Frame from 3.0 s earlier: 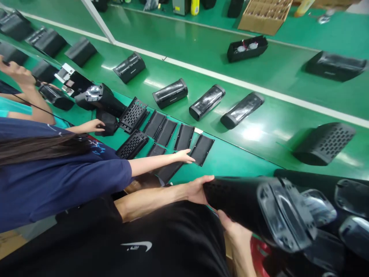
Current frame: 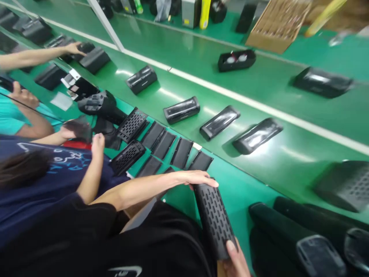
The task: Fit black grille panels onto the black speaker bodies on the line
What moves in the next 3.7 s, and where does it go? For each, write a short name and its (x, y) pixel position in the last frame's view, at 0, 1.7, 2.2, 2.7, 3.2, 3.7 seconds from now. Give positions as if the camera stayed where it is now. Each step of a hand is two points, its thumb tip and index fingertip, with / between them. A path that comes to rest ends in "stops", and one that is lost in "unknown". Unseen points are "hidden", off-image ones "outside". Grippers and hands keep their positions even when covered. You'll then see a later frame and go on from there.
black speaker body with grille: (215, 218) (284, 167) stops
black speaker body: (258, 135) hidden (281, 199) stops
black grille panel: (201, 162) (201, 162) (201, 162) (212, 205) (215, 206) (216, 206)
left hand: (218, 182)/(212, 181) (211, 152)/(208, 140) (188, 159)/(186, 154) (198, 165)/(204, 171) (198, 189)/(205, 183) (201, 188)/(207, 184)

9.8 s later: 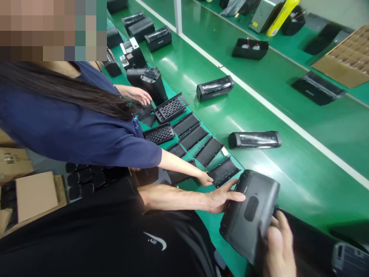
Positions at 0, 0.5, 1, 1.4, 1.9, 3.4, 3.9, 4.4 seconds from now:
black speaker body: (251, 214) (255, 240) (240, 243) (237, 234) (286, 254) (233, 236) (243, 217) (318, 177)
left hand: (246, 199)/(245, 184) (233, 201)/(237, 178) (210, 211)/(220, 196) (211, 201)/(219, 191) (224, 198)/(232, 198) (215, 205)/(214, 193) (237, 182)/(229, 174) (230, 156)/(227, 154)

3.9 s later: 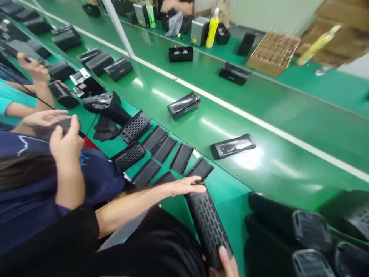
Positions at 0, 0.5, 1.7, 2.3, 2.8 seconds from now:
black speaker body: (209, 223) (273, 157) (271, 166) stops
black grille panel: (201, 169) (201, 169) (208, 209) (211, 213) (211, 212)
left hand: (204, 186)/(202, 178) (197, 160)/(196, 159) (199, 186)/(197, 188) (196, 196)/(201, 191) (196, 196)/(204, 187)

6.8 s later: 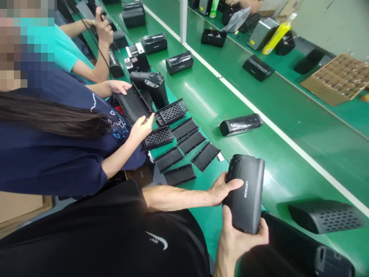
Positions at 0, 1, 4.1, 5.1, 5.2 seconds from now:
black speaker body: (244, 192) (281, 235) (317, 184) stops
black grille panel: hidden hidden (222, 186) (226, 228) (226, 230)
left hand: (240, 183)/(237, 177) (228, 199)/(230, 194) (226, 165)/(222, 160) (229, 202)/(230, 199) (228, 202)/(230, 200)
right hand: (226, 209)/(265, 220) (235, 229)/(276, 224) (228, 190)/(224, 192) (241, 243)/(237, 237) (243, 244)/(239, 238)

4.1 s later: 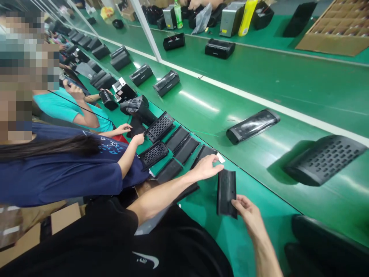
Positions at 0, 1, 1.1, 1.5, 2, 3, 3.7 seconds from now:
black grille panel: (227, 193) (234, 248) (234, 252) (237, 253) (234, 244) (233, 236) (233, 234)
left hand: (224, 168)/(220, 163) (225, 216)/(232, 210) (224, 217)/(232, 211) (213, 223)/(231, 209) (214, 217)/(229, 205) (217, 213)/(225, 205) (217, 214)/(226, 205)
right hand: (232, 197)/(233, 200) (259, 267)/(259, 257) (261, 270)/(261, 259) (263, 276)/(268, 264) (260, 266)/(265, 265) (251, 251)/(257, 256) (254, 252)/(258, 254)

